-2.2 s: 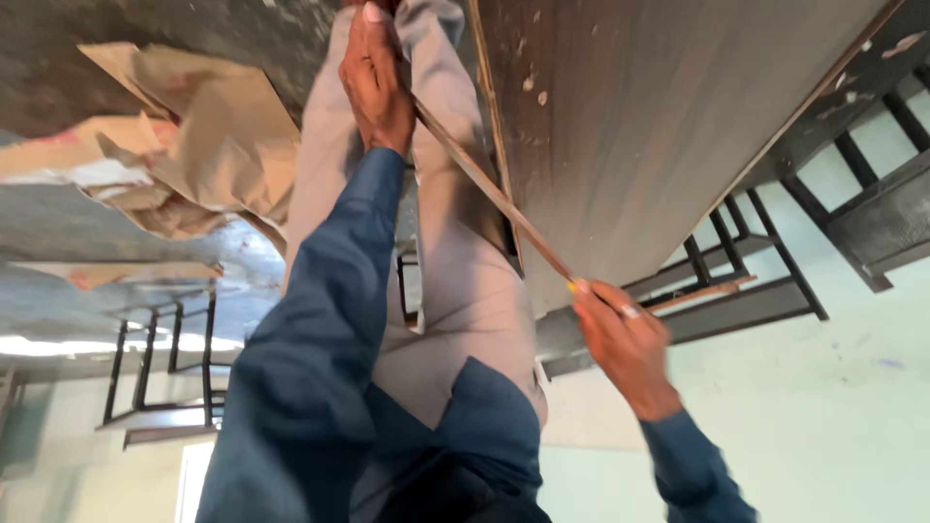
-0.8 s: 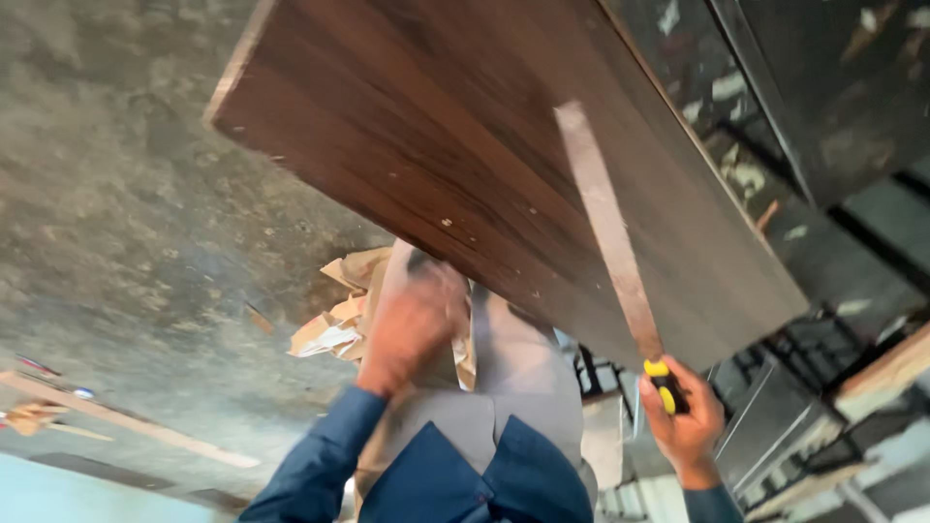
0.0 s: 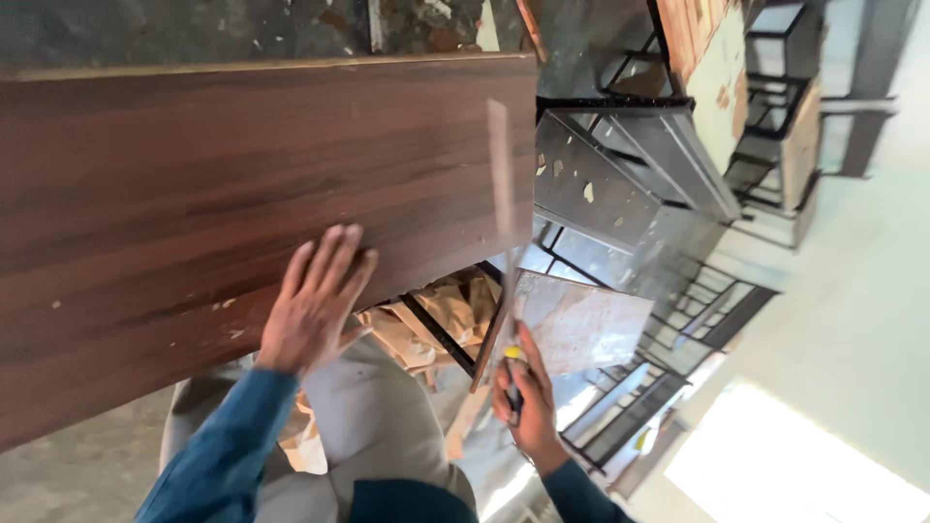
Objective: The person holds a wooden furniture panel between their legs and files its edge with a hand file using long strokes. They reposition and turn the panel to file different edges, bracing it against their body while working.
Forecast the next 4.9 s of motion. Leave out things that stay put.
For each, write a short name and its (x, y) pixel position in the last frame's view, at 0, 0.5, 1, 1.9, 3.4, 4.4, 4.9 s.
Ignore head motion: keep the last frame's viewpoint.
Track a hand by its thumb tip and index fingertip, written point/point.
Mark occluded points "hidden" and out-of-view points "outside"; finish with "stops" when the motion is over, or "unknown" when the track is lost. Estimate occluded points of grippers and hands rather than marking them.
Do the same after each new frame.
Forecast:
metal hand file with yellow and black handle: (509, 261) (473, 305) (527, 325) (467, 250) (478, 263) (489, 248) (453, 256)
left hand: (376, 332)/(379, 245) (342, 335)/(358, 250) (304, 299)/(294, 244) (444, 159)/(430, 146) (471, 157)/(457, 144) (465, 160)/(451, 146) (463, 166)/(445, 152)
right hand: (522, 369)/(522, 329) (478, 363)/(471, 337) (519, 419)/(519, 379) (479, 269)/(449, 264) (485, 261)/(459, 268) (503, 253)/(470, 252) (467, 276)/(436, 272)

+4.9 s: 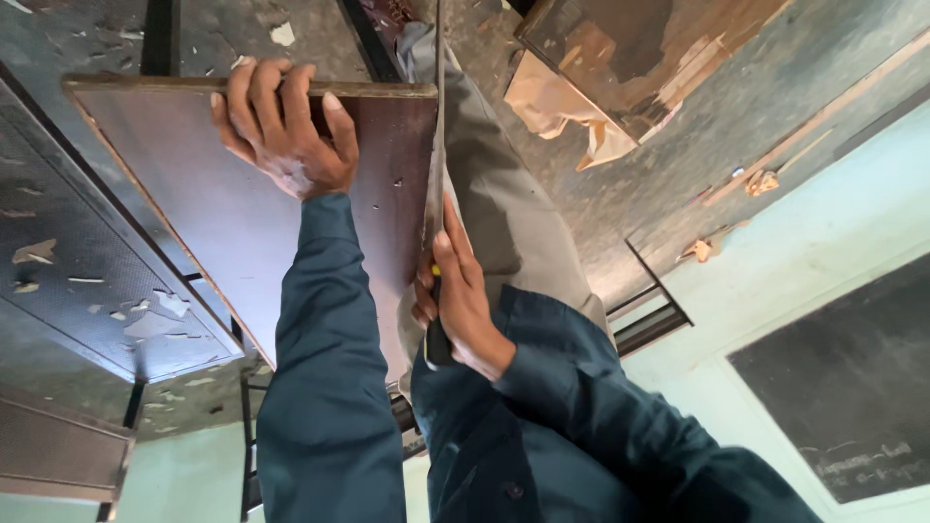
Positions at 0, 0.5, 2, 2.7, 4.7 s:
metal hand file with yellow and black handle: (437, 174) (432, 115) (410, 151) (415, 173) (426, 242)
left hand: (328, 93)/(311, 73) (318, 83)/(300, 56) (301, 66)/(283, 35) (302, 68)/(286, 40) (327, 192)/(239, 173)
right hand: (445, 230)/(449, 188) (419, 164)/(426, 137) (391, 174)/(418, 136) (420, 211)/(423, 180) (431, 239)/(435, 268)

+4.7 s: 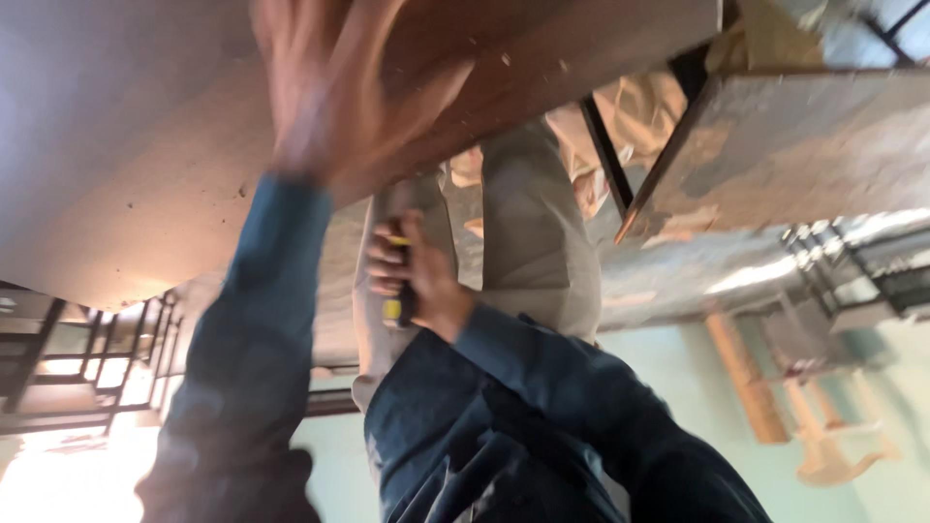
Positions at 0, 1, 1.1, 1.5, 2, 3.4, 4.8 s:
metal hand file with yellow and black handle: (400, 211) (648, 158) (652, 165) (640, 171) (582, 173) (655, 192) outside
bench with dark brown wooden panel top: (232, 102) (232, 102) (232, 102) (232, 102) (232, 102) (232, 102) (143, 109)
left hand: (460, 90)/outside (387, 198)/(365, 131) (388, 201)/(365, 133) (381, 203)/(354, 138) (374, 206)/(347, 142) (390, 190)/(353, 116) (280, 152)/(223, 185)
right hand: (407, 212)/(387, 242) (643, 191)/(647, 197) (645, 207)/(645, 206) (607, 210)/(614, 207) (560, 202)/(570, 202) (658, 240)/(669, 232) outside

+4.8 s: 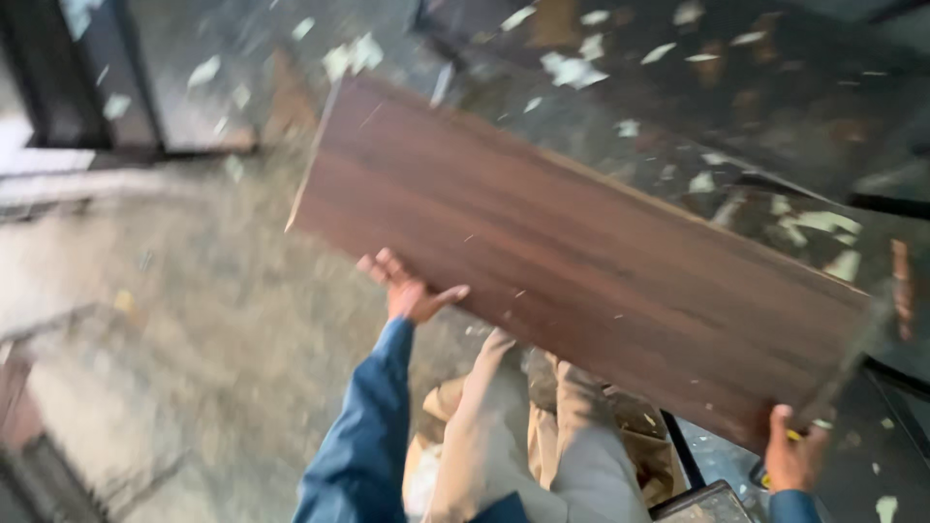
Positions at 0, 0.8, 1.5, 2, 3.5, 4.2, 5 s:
metal hand file with yellow and black handle: (825, 395) (631, 281) (471, 186) (615, 252) outside outside outside
bench with dark brown wooden panel top: (574, 261) (504, 223) (338, 8) outside outside outside hidden
left hand: (465, 295)/(396, 263) (433, 261)/(347, 221) (374, 338)/(341, 318) (327, 146)/(319, 141) outside outside outside
right hand: (780, 396)/(812, 418) (733, 327)/(758, 341) (470, 160)/(459, 165) (600, 280)/(596, 286) (654, 42)/(679, 44) (664, 69)/(689, 64) outside

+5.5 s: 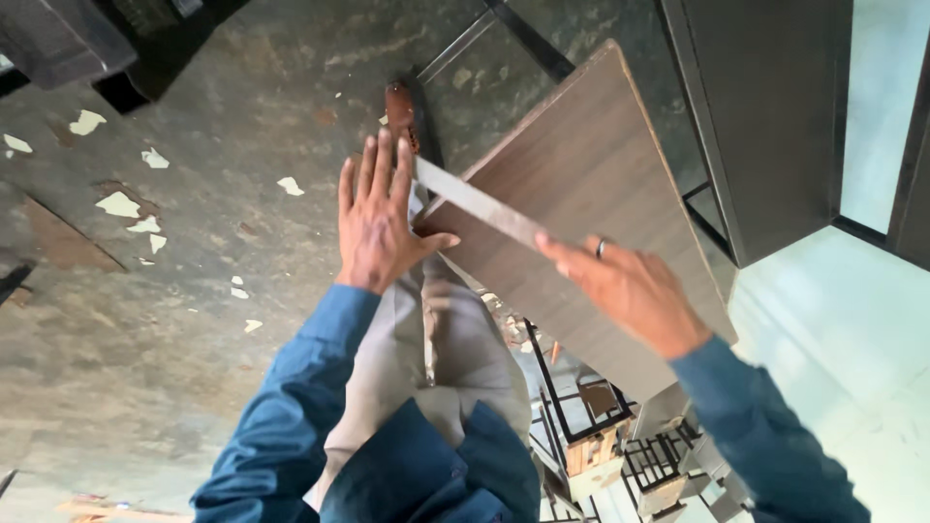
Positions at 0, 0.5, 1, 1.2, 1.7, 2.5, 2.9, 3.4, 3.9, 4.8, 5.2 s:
metal hand file with yellow and black handle: (516, 225) (542, 123) (515, 161) (476, 249) (434, 261) (512, 191) (663, 384) (671, 370) (662, 345) (592, 372) (592, 414)
left hand: (454, 244)/(401, 138) (439, 242)/(391, 101) (440, 236)/(392, 159) (409, 269)/(364, 238) (373, 278)/(334, 240) (369, 255)/(357, 199) (557, 307)/(590, 236) (571, 286)/(609, 194) (533, 275)/(544, 180) (542, 276)/(537, 191) (531, 272)/(508, 206)
right hand: (569, 269)/(542, 235) (596, 145)/(576, 113) (588, 219)/(582, 178) (551, 311)/(534, 274) (512, 296)/(479, 272) (549, 278)/(554, 247) (647, 401)/(649, 393) (653, 396)/(655, 381) (650, 360)/(647, 350) (582, 389)/(582, 378) (585, 430)/(583, 416)

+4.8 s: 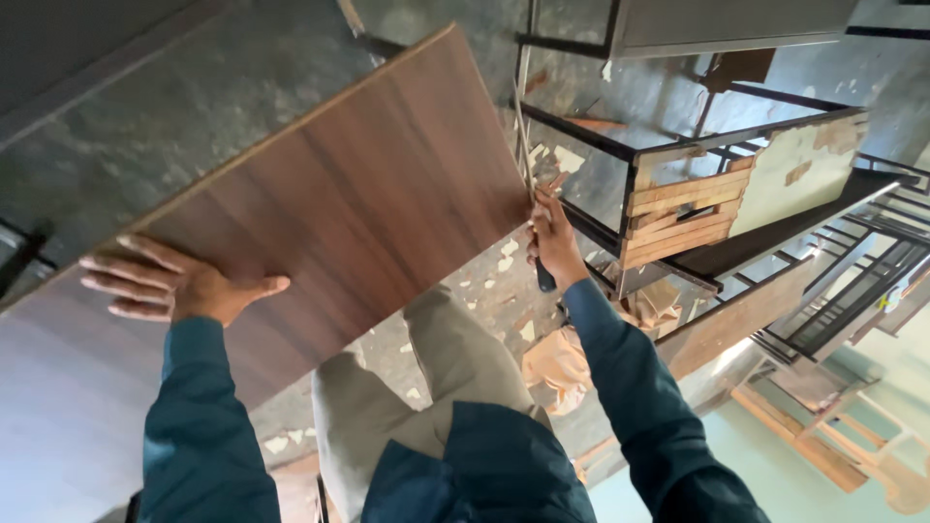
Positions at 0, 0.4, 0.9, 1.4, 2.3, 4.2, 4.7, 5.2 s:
metal hand file with yellow and black handle: (529, 182) (559, 235) (541, 263) (432, 291) (440, 266) (492, 265) (433, 284) (464, 265)
left hand: (284, 281)/(174, 266) (275, 294)/(196, 295) (235, 296)/(62, 271) (467, 340)/(469, 327) (420, 287)/(409, 274) (476, 279)/(483, 264) (423, 320)/(418, 286) (444, 286)/(436, 280)
right hand: (536, 214)/(533, 196) (563, 265)/(555, 247) (526, 311)/(523, 294) (458, 378)/(452, 353) (535, 210)/(511, 226) unknown

